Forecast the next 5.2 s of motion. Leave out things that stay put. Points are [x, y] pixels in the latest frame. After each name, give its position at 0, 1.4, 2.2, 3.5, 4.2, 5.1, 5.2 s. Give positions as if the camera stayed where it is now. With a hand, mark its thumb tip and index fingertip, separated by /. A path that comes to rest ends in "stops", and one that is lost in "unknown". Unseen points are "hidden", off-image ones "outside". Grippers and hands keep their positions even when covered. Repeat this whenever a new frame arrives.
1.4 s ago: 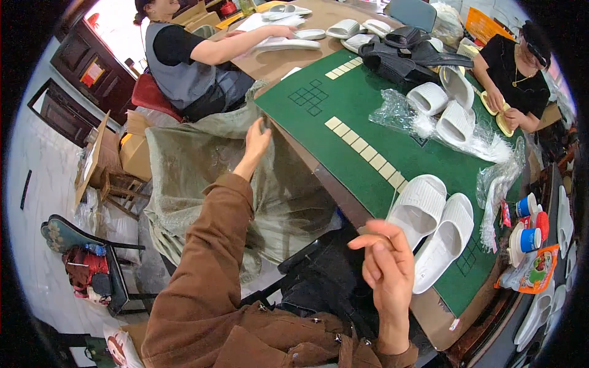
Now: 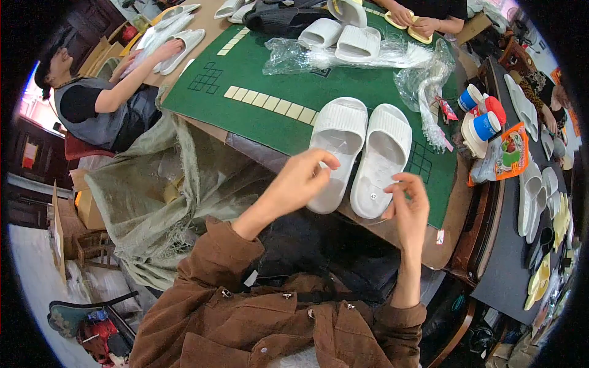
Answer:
pair of white ribbed slippers: [359, 156] [335, 151] [337, 149] [343, 162] stops
thin clear plastic tie: [361, 179] [350, 97] [342, 106] [354, 109] stops
left hand: [326, 173]/[333, 168] [349, 157]/[327, 147] [334, 159]/[336, 120] [353, 167]/[338, 148] [355, 163]/[341, 140] [355, 159]/[340, 145] [355, 158]/[341, 128]
right hand: [395, 188]/[394, 179] [347, 139]/[347, 138] [334, 157]/[340, 152] [362, 162]/[358, 150] [356, 163]/[357, 153] [393, 137]/[386, 118] [386, 126]/[381, 109]

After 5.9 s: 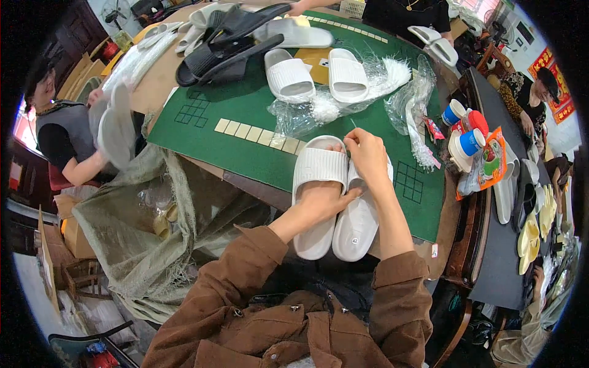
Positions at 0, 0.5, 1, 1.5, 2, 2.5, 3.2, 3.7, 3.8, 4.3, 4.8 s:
thin clear plastic tie: [352, 126] [374, 139] [370, 129] [365, 127] [385, 129] [387, 132] [381, 135] [376, 128] [375, 132] [417, 177] hidden
left hand: [356, 192]/[341, 150] [332, 199]/[339, 187] [363, 136]/[362, 136] [361, 139]/[361, 139] [371, 134]/[374, 134] [375, 125]/[378, 124] [367, 137]/[367, 134] [363, 132]/[364, 132] [366, 138]/[367, 137] [362, 156]/[365, 146] [358, 213]/[363, 187]
right hand: [349, 138]/[350, 137] [384, 135]/[382, 133] [388, 132]/[381, 127] [373, 137]/[368, 131] [401, 124]/[393, 123] [399, 140]/[392, 138] [398, 138]/[391, 133] [385, 130]/[379, 123] [387, 129]/[380, 124] [450, 147]/[447, 142] [482, 166]/[480, 160]

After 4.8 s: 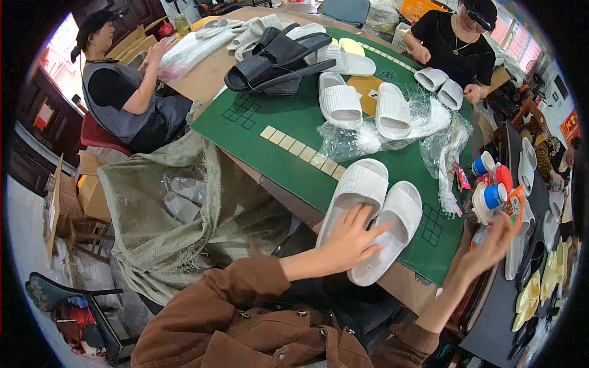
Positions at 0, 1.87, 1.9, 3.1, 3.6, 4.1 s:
pair of white ribbed slippers: [371, 219] [219, 99] [224, 99] [230, 100] stops
pair of white ribbed slippers: [519, 241] [519, 241] [519, 241] [514, 291] [397, 238] [389, 224]
left hand: [377, 243]/[387, 220] [213, 96]/[217, 90] [210, 96]/[214, 88] [280, 141]/[292, 138] [351, 209]/[363, 195] [375, 211]/[381, 189]
right hand: [500, 220]/[499, 213] [500, 290]/[497, 287] [506, 287]/[506, 285] [521, 300]/[530, 282] [402, 248]/[419, 225] [429, 236]/[440, 226]

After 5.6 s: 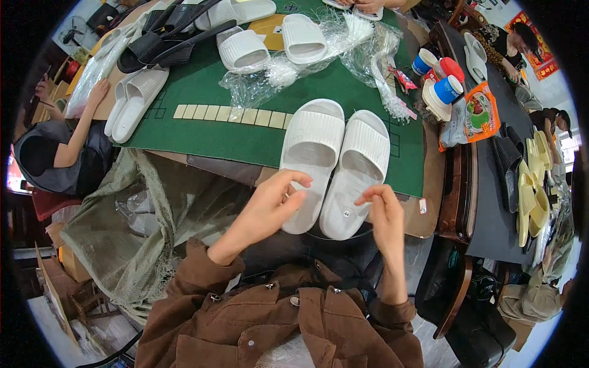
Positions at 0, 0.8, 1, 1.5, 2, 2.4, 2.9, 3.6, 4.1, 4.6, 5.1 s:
pair of white ribbed slippers: [335, 166] [333, 165] [335, 166] [328, 167] [327, 167] [330, 162] [329, 164] [327, 165] [325, 171] stops
thin clear plastic tie: [331, 195] [334, 99] [340, 98] [342, 107] [339, 106] [339, 104] [341, 105] [322, 101] [338, 111] [324, 108] [328, 101]
left hand: [302, 192]/[305, 189] [341, 169]/[322, 158] [342, 173]/[323, 159] [323, 185]/[308, 172] [335, 192]/[310, 178] [332, 176]/[326, 137] unknown
right hand: [374, 198]/[369, 189] [348, 154]/[349, 152] [350, 157]/[353, 147] [345, 153]/[356, 127] [339, 164]/[348, 141] [340, 183]/[338, 172] [358, 108]/[357, 105] [341, 111]/[341, 110] [359, 97]/[355, 96] [328, 112]/[330, 110] [335, 102]/[334, 103]

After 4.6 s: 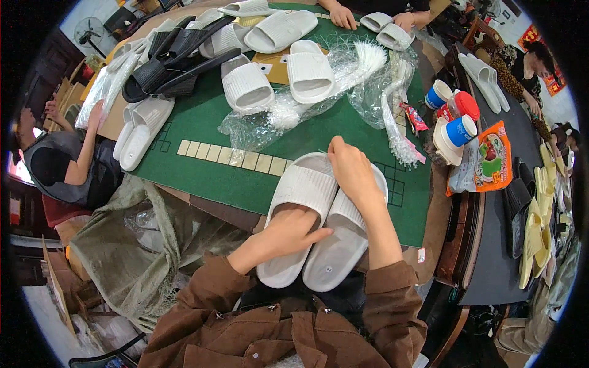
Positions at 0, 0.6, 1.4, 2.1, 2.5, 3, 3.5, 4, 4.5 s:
thin clear plastic tie: [327, 153] [332, 145] [335, 157] [336, 129] [361, 146] [361, 148] [378, 160] [359, 157] [344, 156]
left hand: [326, 238]/[311, 220] [322, 237]/[310, 223] [319, 164]/[316, 158] [351, 158]/[349, 148] [351, 159]/[351, 170] [348, 163]/[347, 172] [352, 166]/[345, 174] [351, 165]/[349, 169] [303, 206]/[313, 184]
right hand: [332, 155]/[334, 152] [339, 145]/[338, 145] [341, 156]/[345, 152] [346, 134]/[348, 129] [369, 123]/[364, 120] [395, 127]/[384, 121] [529, 195]/[533, 178] [467, 223]/[470, 210] [361, 230]/[389, 199]

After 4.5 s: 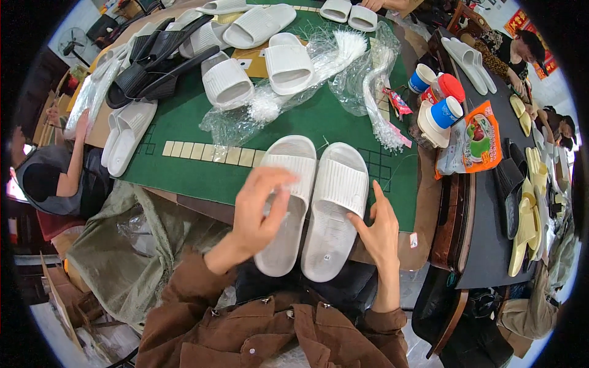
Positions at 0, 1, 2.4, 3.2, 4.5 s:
pair of white ribbed slippers: [310, 205] [295, 200] [292, 196] [295, 196] [227, 209]
pair of black slippers: [512, 186] [512, 186] [487, 204] [488, 207] [373, 219]
thin clear plastic tie: [324, 143] [317, 137] [312, 138] [314, 137] hidden
left hand: [286, 196]/[294, 173] [300, 214]/[287, 205] [290, 210]/[278, 204] [294, 209]/[282, 199] [226, 222]/[215, 200]
right hand: [350, 218]/[375, 185] [390, 232]/[398, 207] [495, 209]/[500, 208] [507, 207]/[507, 201] [384, 220]/[395, 223]

